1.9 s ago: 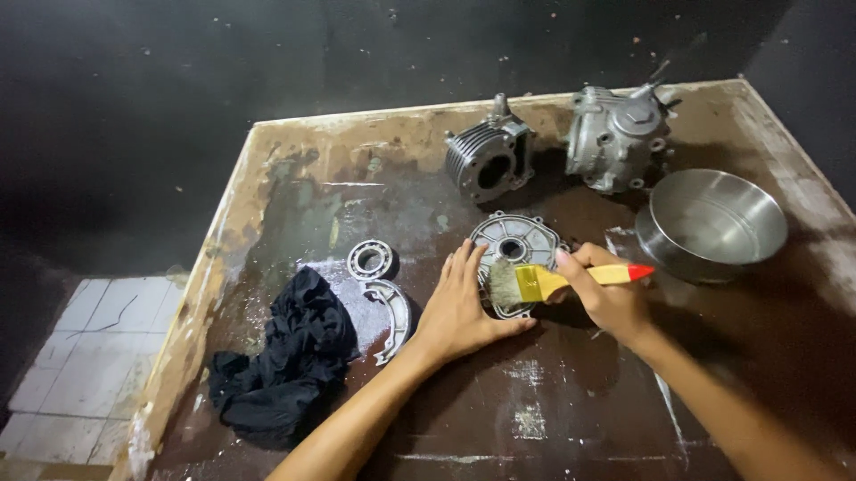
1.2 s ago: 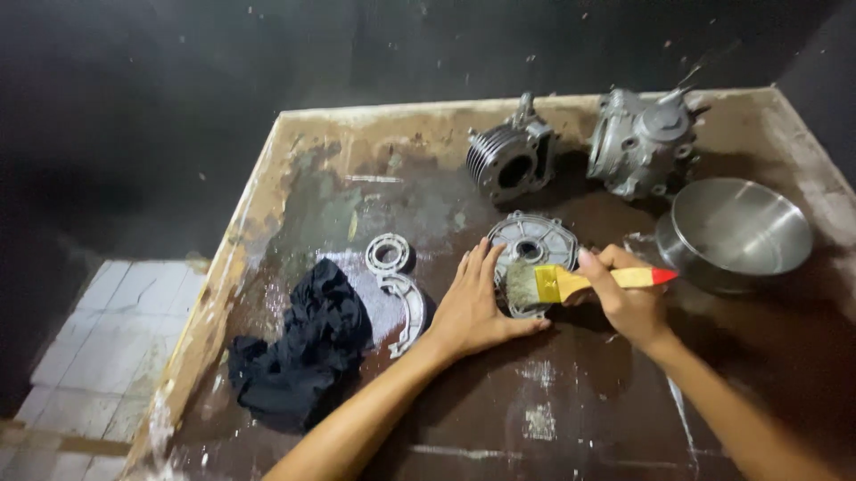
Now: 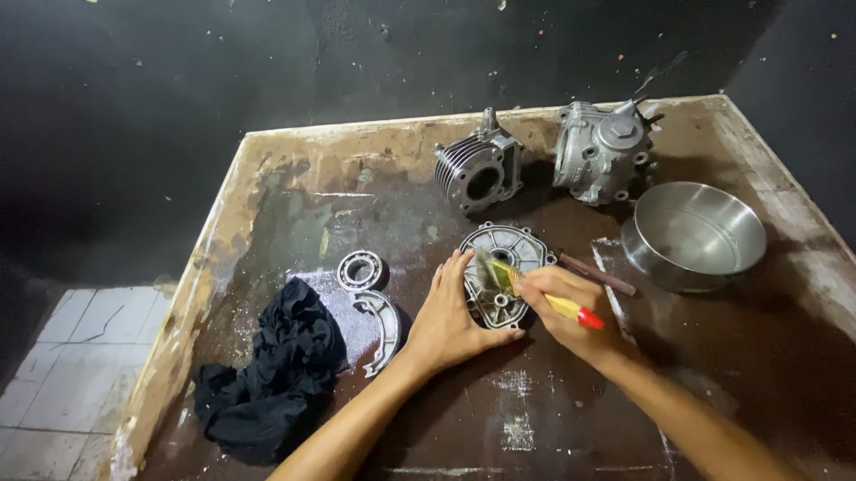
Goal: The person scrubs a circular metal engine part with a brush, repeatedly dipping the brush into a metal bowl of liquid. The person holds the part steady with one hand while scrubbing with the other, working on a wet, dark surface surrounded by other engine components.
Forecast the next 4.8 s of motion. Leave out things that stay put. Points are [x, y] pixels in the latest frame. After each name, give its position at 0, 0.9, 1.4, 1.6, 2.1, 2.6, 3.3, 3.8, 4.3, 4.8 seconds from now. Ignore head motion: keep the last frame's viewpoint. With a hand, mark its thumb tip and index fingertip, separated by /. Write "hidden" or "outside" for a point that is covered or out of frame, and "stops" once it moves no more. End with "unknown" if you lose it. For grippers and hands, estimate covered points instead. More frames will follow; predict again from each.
yellow paintbrush with red tip: [532, 290] [537, 293] [530, 301] [548, 305] [537, 293] [528, 299] [533, 288] [534, 290] [540, 291] [521, 294]
right hand: [523, 287]/[523, 284] [531, 280]/[530, 285] [521, 296]/[522, 296] [544, 288]/[546, 298] [530, 296]/[525, 294] [518, 295]/[517, 295] [521, 284]/[524, 287] [524, 284]/[526, 289] [528, 279]/[530, 288] [512, 289]/[513, 290]

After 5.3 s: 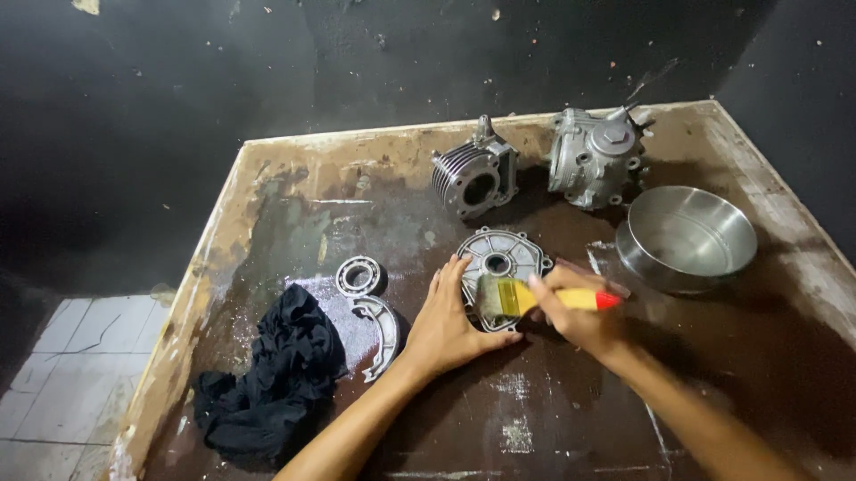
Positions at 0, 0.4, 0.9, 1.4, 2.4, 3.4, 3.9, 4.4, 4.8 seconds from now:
yellow paintbrush with red tip: [540, 298] [586, 277] [565, 296] [582, 274] [578, 281] [579, 283] [581, 279] [572, 292] [576, 278]
right hand: [536, 283]/[542, 301] [581, 257]/[581, 276] [559, 284]/[564, 299] [573, 264]/[582, 274] [574, 265]/[580, 283] [573, 269]/[579, 284] [573, 269]/[578, 278] [565, 281]/[575, 296] [569, 265]/[573, 275]

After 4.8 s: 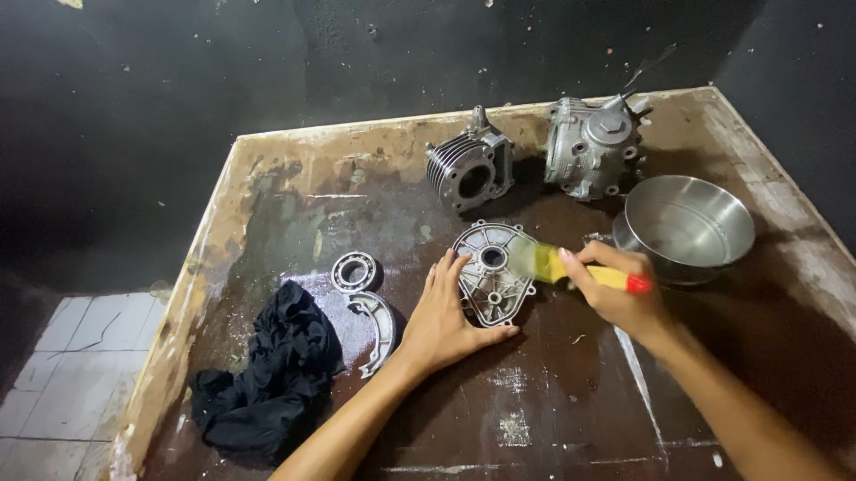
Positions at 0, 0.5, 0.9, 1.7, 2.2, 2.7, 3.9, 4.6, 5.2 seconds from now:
yellow paintbrush with red tip: [574, 270] [525, 293] [527, 261] [500, 266] [513, 251] [525, 257] [541, 271] [533, 328] [524, 318]
right hand: [567, 257]/[570, 267] [516, 289]/[520, 299] [518, 258]/[524, 256] [496, 269]/[499, 264] [511, 255]/[513, 250] [524, 255]/[529, 255] [541, 269]/[543, 271] [528, 322]/[533, 324] [514, 314]/[520, 312]

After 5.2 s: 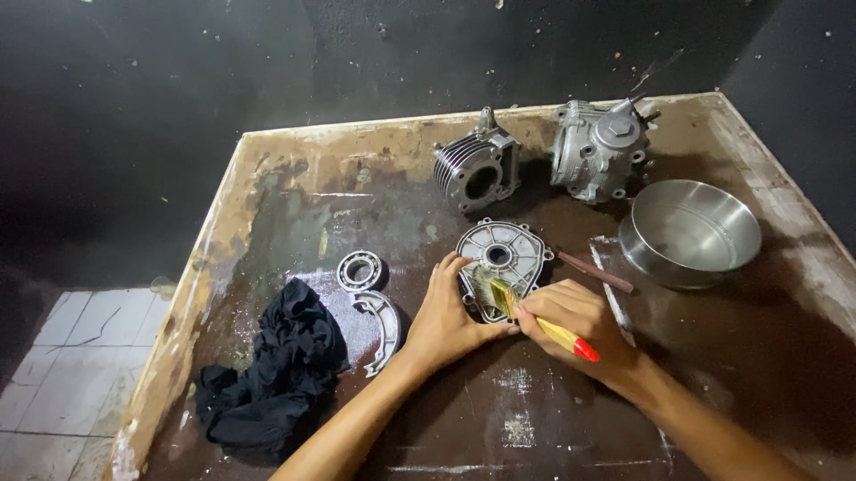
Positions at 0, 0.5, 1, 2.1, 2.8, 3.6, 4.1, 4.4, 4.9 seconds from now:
yellow paintbrush with red tip: [530, 317] [536, 319] [530, 312] [535, 319] [721, 202] [574, 277] [576, 292] [587, 287] [599, 259]
left hand: [513, 330]/[463, 254] [508, 327]/[462, 253] [512, 328]/[463, 254] [514, 332]/[466, 257] [515, 333]/[464, 256] [517, 333]/[468, 257] [524, 335]/[473, 256] [529, 334]/[479, 257] [522, 331]/[501, 282]
right hand: [520, 312]/[526, 310] [530, 311]/[537, 317] [523, 308]/[526, 308] [526, 316]/[528, 314] [722, 182]/[727, 200] [566, 262]/[574, 275] [573, 280]/[581, 293] [585, 277]/[587, 290] [596, 246]/[595, 259]

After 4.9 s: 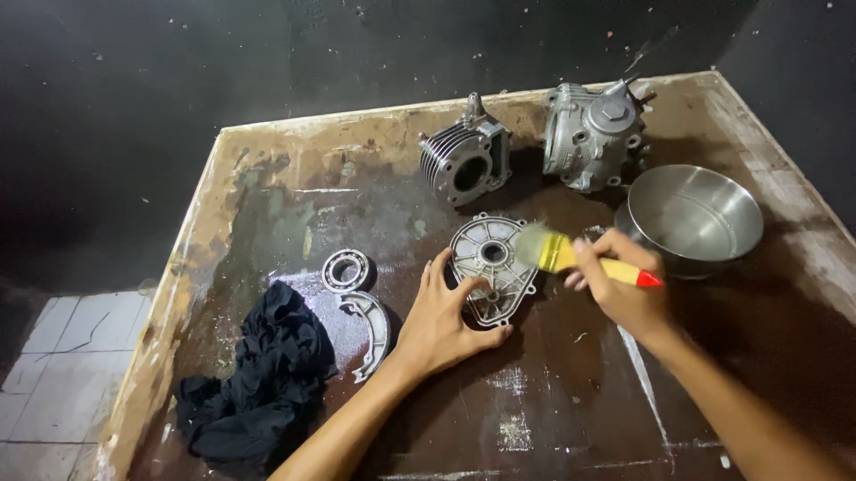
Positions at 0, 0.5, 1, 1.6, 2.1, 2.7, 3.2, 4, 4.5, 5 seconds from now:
yellow paintbrush with red tip: [583, 259] [598, 250] [574, 275] [571, 275] [568, 273] [565, 275] [576, 264] [579, 276] [560, 281] [559, 270]
left hand: [505, 335]/[485, 284] [507, 336]/[492, 287] [506, 334]/[490, 285] [507, 337]/[489, 285] [507, 339]/[485, 286] [505, 339]/[483, 287] [506, 338]/[484, 286] [497, 336]/[483, 292] [502, 339]/[477, 294] [506, 336]/[457, 271]
right hand: [580, 247]/[580, 260] [599, 234]/[599, 250] [571, 259]/[577, 278] [566, 262]/[570, 278] [562, 267]/[565, 277] [560, 267]/[565, 280] [573, 255]/[578, 268] [574, 259]/[573, 276] [557, 272]/[561, 284] [554, 260]/[555, 269]

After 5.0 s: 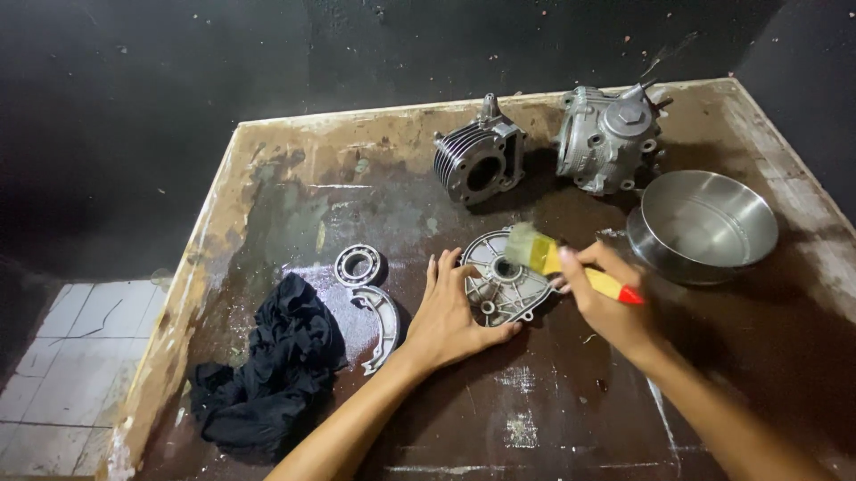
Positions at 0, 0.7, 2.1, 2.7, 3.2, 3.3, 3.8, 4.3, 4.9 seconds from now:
yellow paintbrush with red tip: [570, 266] [548, 271] [550, 262] [542, 271] [549, 271] [548, 273] [548, 273] [547, 273] [558, 261]
right hand: [565, 256]/[566, 265] [545, 265]/[553, 276] [546, 251]/[554, 264] [537, 262]/[547, 271] [544, 260]/[552, 277] [544, 262]/[549, 279] [543, 261]/[551, 277] [542, 262]/[550, 277] [555, 249]/[565, 264]

